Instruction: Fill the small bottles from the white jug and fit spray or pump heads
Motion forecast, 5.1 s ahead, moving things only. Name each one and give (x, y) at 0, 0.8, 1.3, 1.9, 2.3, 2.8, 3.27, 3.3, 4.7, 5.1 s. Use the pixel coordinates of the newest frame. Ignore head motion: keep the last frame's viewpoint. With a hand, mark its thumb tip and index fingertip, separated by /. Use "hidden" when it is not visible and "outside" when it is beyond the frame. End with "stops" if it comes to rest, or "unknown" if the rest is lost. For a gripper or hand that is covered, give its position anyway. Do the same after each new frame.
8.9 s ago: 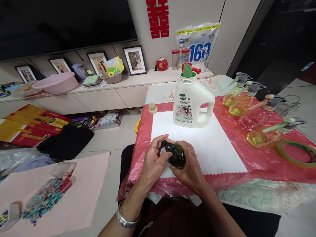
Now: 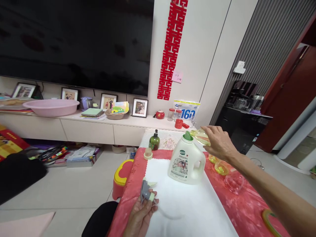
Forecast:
clear yellow bottle: (202, 138) (200, 136) (200, 136) (200, 135) (200, 135) (199, 135) (199, 133) (199, 133) (199, 129) (199, 128)
right hand: (208, 143)/(202, 128) (208, 141)/(199, 127) (209, 140)/(198, 127) (210, 139)/(198, 127) (210, 139)/(198, 127) (210, 138)/(197, 127) (210, 137)/(196, 127) (210, 136)/(196, 127) (210, 131)/(195, 125) (211, 129)/(195, 125)

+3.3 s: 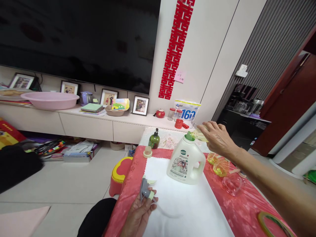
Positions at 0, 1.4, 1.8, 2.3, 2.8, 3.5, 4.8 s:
clear yellow bottle: (200, 134) (201, 130) (201, 129) (201, 129) (210, 135) (198, 206) (165, 226)
left hand: (151, 197)/(150, 189) (151, 198)/(149, 190) (151, 198)/(150, 190) (150, 198)/(149, 191) (150, 198)/(148, 189) (148, 196)/(147, 187) (157, 212)/(154, 197)
right hand: (212, 138)/(198, 128) (212, 133)/(197, 126) (213, 131)/(197, 126) (212, 130)/(197, 125) (215, 141)/(210, 126) (209, 215)/(196, 193) outside/(168, 204)

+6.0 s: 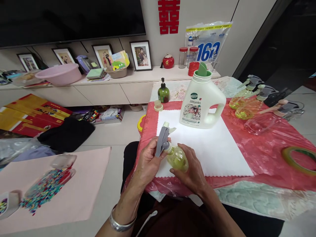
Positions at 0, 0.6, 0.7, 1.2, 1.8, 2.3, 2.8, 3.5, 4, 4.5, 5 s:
grey and green spray head: (162, 140) (166, 142) (165, 142) (168, 142) (169, 145) (174, 145) stops
left hand: (170, 149)/(169, 141) (171, 152)/(171, 143) (171, 152)/(171, 143) (172, 153)/(173, 144) (177, 155)/(176, 145) (177, 154)/(175, 146) (180, 154)/(173, 145) (183, 156)/(174, 146) (186, 157)/(176, 147) (182, 156)/(174, 138) (182, 155)/(171, 139)

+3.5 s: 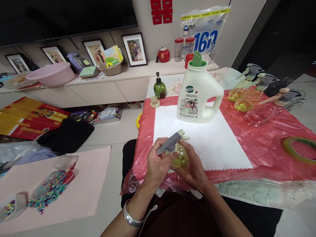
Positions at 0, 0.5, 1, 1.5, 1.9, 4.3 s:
clear yellow bottle: (179, 156) (180, 156) (180, 156) (180, 157) (182, 158) (173, 89)
grey and green spray head: (171, 142) (171, 142) (171, 143) (173, 143) (176, 143) (174, 74)
left hand: (179, 152)/(170, 143) (182, 154)/(173, 143) (178, 152)/(170, 134) (179, 152)/(167, 135) (179, 154)/(173, 139) (171, 118)/(171, 113)
right hand: (174, 165)/(178, 143) (173, 165)/(179, 143) (174, 165)/(179, 144) (175, 165)/(179, 143) (176, 163)/(181, 143) (281, 126)/(291, 123)

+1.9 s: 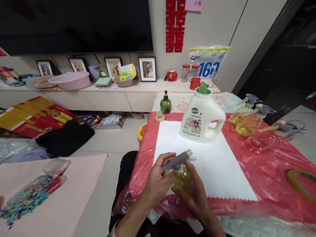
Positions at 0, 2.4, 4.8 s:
clear yellow bottle: (182, 178) (178, 106) (178, 106)
grey and green spray head: (178, 161) (181, 93) (181, 93)
left hand: (181, 173)/(175, 156) (174, 134)/(175, 129) unknown
right hand: (176, 183)/(183, 161) (282, 155)/(293, 153) unknown

